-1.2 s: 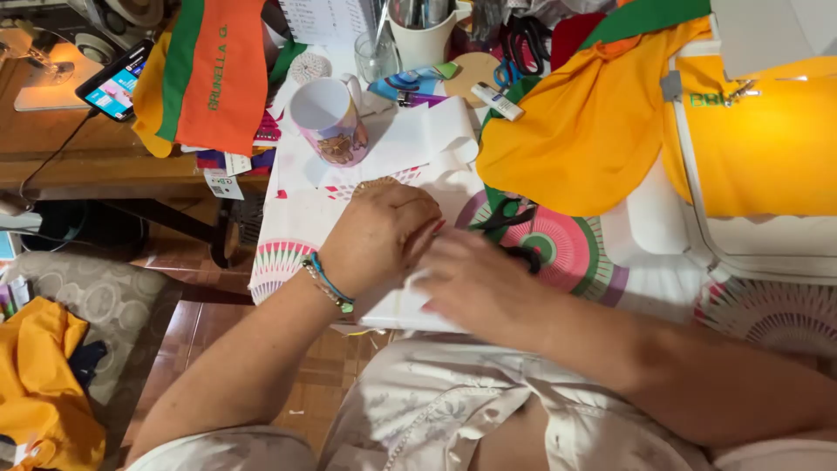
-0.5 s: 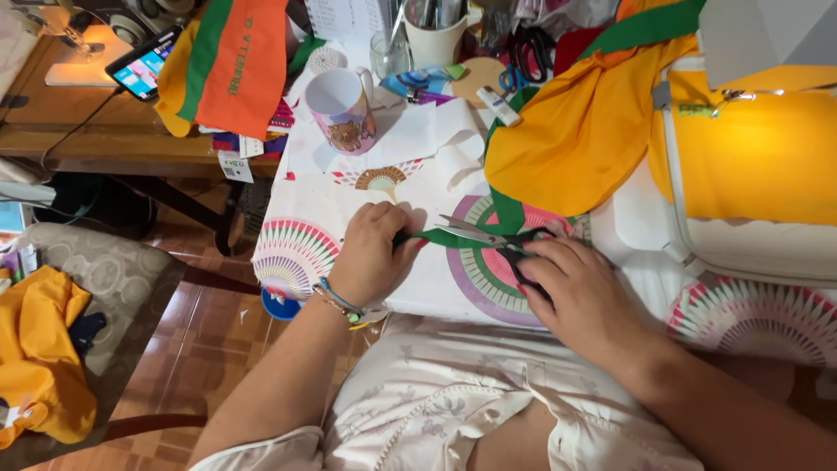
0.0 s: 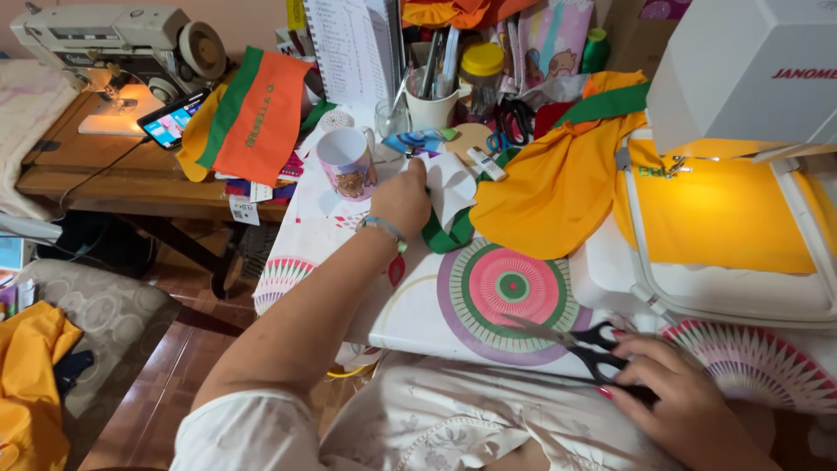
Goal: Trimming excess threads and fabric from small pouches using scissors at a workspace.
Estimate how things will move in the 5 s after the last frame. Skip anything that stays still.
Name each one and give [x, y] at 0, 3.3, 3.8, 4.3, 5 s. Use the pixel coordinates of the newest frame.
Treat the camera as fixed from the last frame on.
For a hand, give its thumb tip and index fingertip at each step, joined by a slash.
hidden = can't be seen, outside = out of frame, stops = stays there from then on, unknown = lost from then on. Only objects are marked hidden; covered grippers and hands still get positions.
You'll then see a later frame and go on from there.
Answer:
green fabric strip: [449, 238] [439, 182] stops
red TE AMO heart pincushion: [551, 118] [551, 118] [551, 118] [551, 118] [560, 61]
left hand: [416, 189]/[417, 181] [516, 295]/[526, 266] [438, 291]/[455, 281] [532, 129]/[533, 124] [546, 74]/[543, 53]

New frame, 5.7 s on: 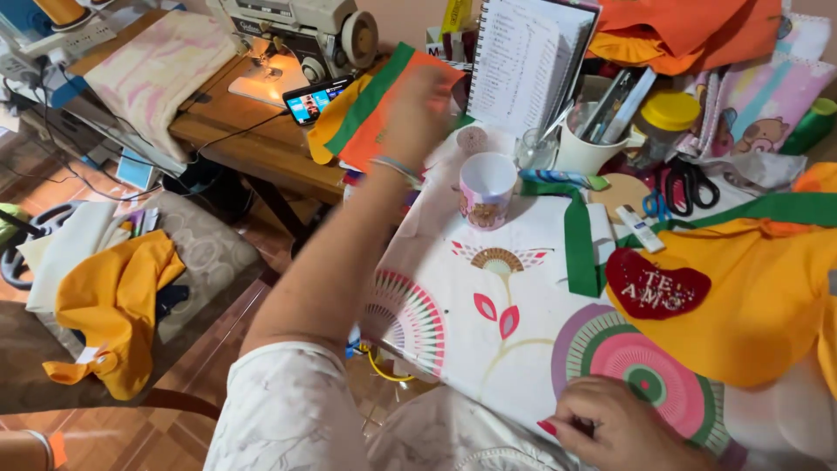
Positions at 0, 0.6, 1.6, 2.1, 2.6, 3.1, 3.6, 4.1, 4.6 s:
orange pouch with green trim embroidered BRUNELLA G.: [379, 111] [396, 113] [296, 65] [335, 460] [416, 391] [520, 374] [521, 379] [520, 371] [493, 405]
large black-handled scissors: [688, 183] [688, 183] [688, 183] [688, 183] [688, 183] [688, 183] [653, 174] [671, 268] [709, 461]
left hand: [438, 119]/[447, 90] [343, 123]/[332, 126] [249, 105]/[243, 88] [345, 407]/[358, 398] [394, 314]/[398, 287] [578, 322]/[595, 318] [571, 332]/[588, 324] [575, 307]/[592, 307] [547, 334]/[546, 343]
right hand: [546, 421]/[576, 432] [545, 423]/[568, 426] [537, 410]/[564, 422] outside/[460, 403] [534, 388]/[523, 376] [655, 191]/[665, 193] [675, 189]/[694, 169] [734, 96]/[761, 81] outside/[761, 458]

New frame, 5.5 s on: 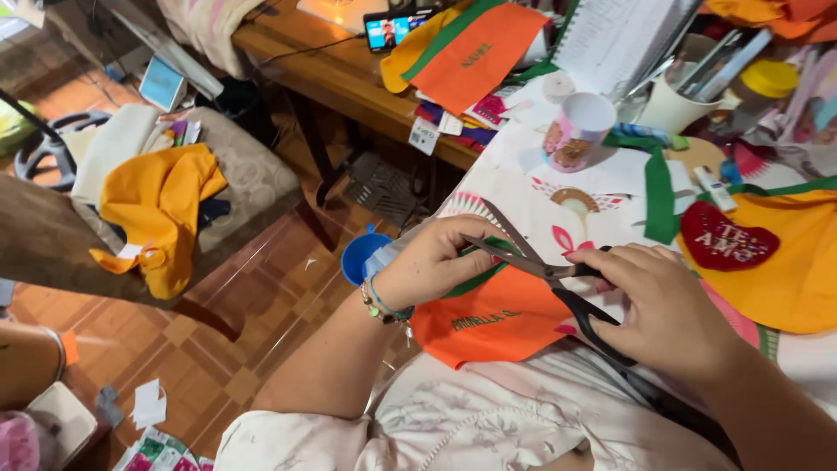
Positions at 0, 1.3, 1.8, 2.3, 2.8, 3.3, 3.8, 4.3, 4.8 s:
orange pouch with green trim embroidered BRUNELLA G.: [487, 314] [446, 305] [457, 305] [495, 304] [503, 300] [509, 296] [516, 297] [532, 296] [563, 341]
large black-handled scissors: [556, 277] [512, 284] [529, 290] [562, 293] [562, 286] [563, 276] [566, 277] [593, 267] [629, 291]
left hand: [496, 252]/[512, 249] [442, 247]/[469, 250] [460, 251]/[488, 249] [505, 252]/[527, 254] [517, 249]/[535, 258] [525, 249]/[549, 254] [530, 251]/[552, 259] [534, 241]/[550, 252] [559, 315]/[561, 305]
right hand: [592, 316]/[568, 258] [522, 318]/[523, 276] [529, 328]/[539, 286] [564, 324]/[572, 284] [563, 319]/[572, 280] [557, 318]/[573, 276] [562, 319]/[575, 276] [600, 283]/[582, 289] [601, 329]/[610, 285]

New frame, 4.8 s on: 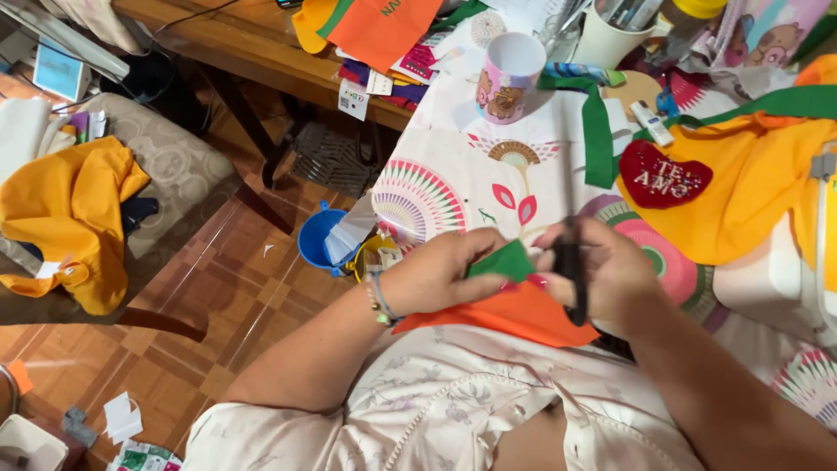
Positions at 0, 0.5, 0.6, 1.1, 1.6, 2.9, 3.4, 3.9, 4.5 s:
orange pouch with green trim embroidered BRUNELLA G.: [507, 304] [551, 308] [571, 338] [557, 333] [563, 352] [584, 326] [577, 321] [581, 307] [577, 285]
large black-handled scissors: [570, 242] [684, 283] [715, 277] [638, 279] [678, 310] [667, 259] [668, 251] [720, 243] [732, 255]
left hand: [498, 279]/[501, 267] [471, 287]/[477, 279] [518, 314]/[534, 299] [584, 313]/[600, 252] [591, 273]/[612, 247] [595, 273]/[595, 278] [573, 251]/[579, 264] [574, 285]/[555, 251] [571, 242]/[567, 250]
right hand: [545, 284]/[551, 238] [658, 329]/[665, 289] [661, 333]/[672, 279] [581, 303]/[607, 261] [586, 347]/[625, 276] [608, 289]/[628, 254] [608, 302]/[624, 264] [639, 289]/[663, 249] [662, 283]/[686, 249]

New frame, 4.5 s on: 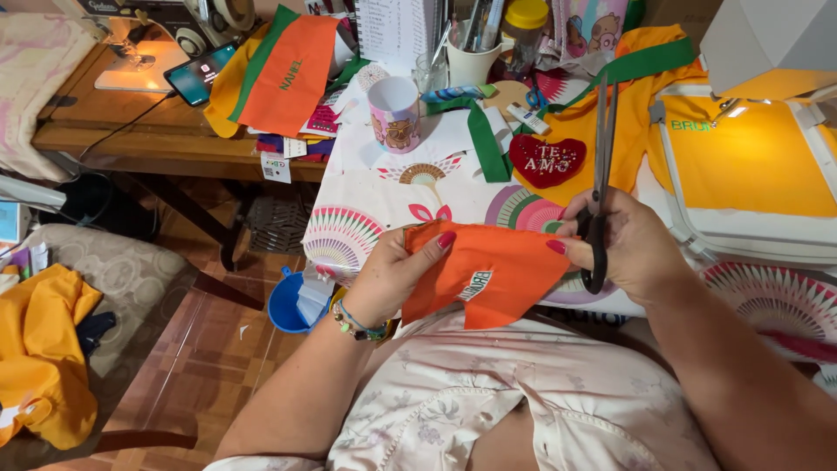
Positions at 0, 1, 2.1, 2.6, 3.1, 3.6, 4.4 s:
orange pouch with green trim embroidered BRUNELLA G.: [484, 272] [492, 288] [493, 310] stops
large black-handled scissors: [598, 209] [578, 230] [561, 266] [555, 303] stops
left hand: [458, 236]/[461, 244] [492, 270]/[487, 253] [501, 290]/[497, 289] [492, 290]/[502, 279] [492, 285]/[501, 276] [484, 283]/[491, 271] [483, 281]/[491, 276]
right hand: [556, 249]/[565, 215] [541, 269]/[548, 237] [557, 309]/[550, 256] [585, 335]/[566, 287] [581, 328]/[562, 291] [582, 324]/[566, 298] [581, 321]/[568, 301]

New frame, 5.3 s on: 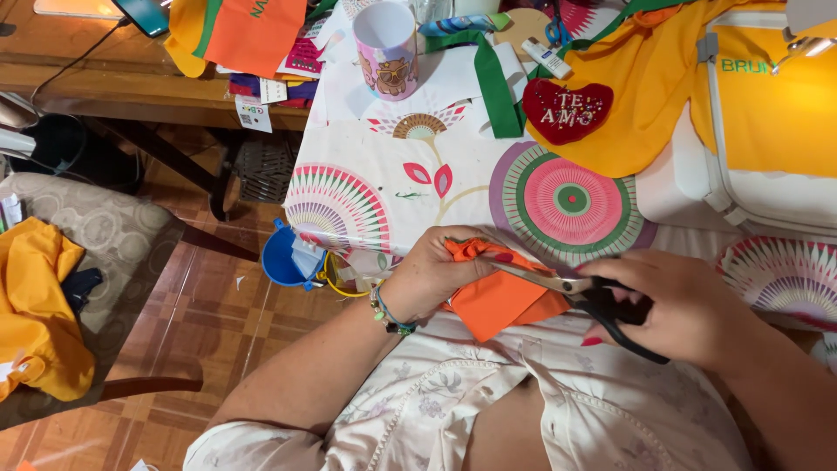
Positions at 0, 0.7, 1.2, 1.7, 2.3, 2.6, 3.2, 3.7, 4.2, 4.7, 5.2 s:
large black-handled scissors: [573, 285] [575, 285] [566, 280] [570, 283] [567, 280] [552, 274] [549, 273] [560, 274] [553, 272] [557, 272] [546, 268]
left hand: [500, 265]/[511, 254] [492, 258]/[504, 250] [500, 263]/[509, 257] [489, 261]/[499, 250] [491, 259]/[502, 250] [496, 263]/[508, 256] [496, 267]/[510, 252] [478, 250]/[489, 242] [478, 253]/[489, 239] [475, 246]/[482, 247] [483, 255]/[497, 248]
right hand: [595, 311]/[584, 279] [591, 324]/[588, 290] [577, 319]/[583, 287] [595, 317]/[582, 283] [597, 303]/[590, 290] [581, 307]/[565, 263] [571, 309]/[564, 259] [596, 299]/[578, 272] [570, 317]/[566, 263] [574, 304]/[570, 269] [565, 294]/[556, 267]

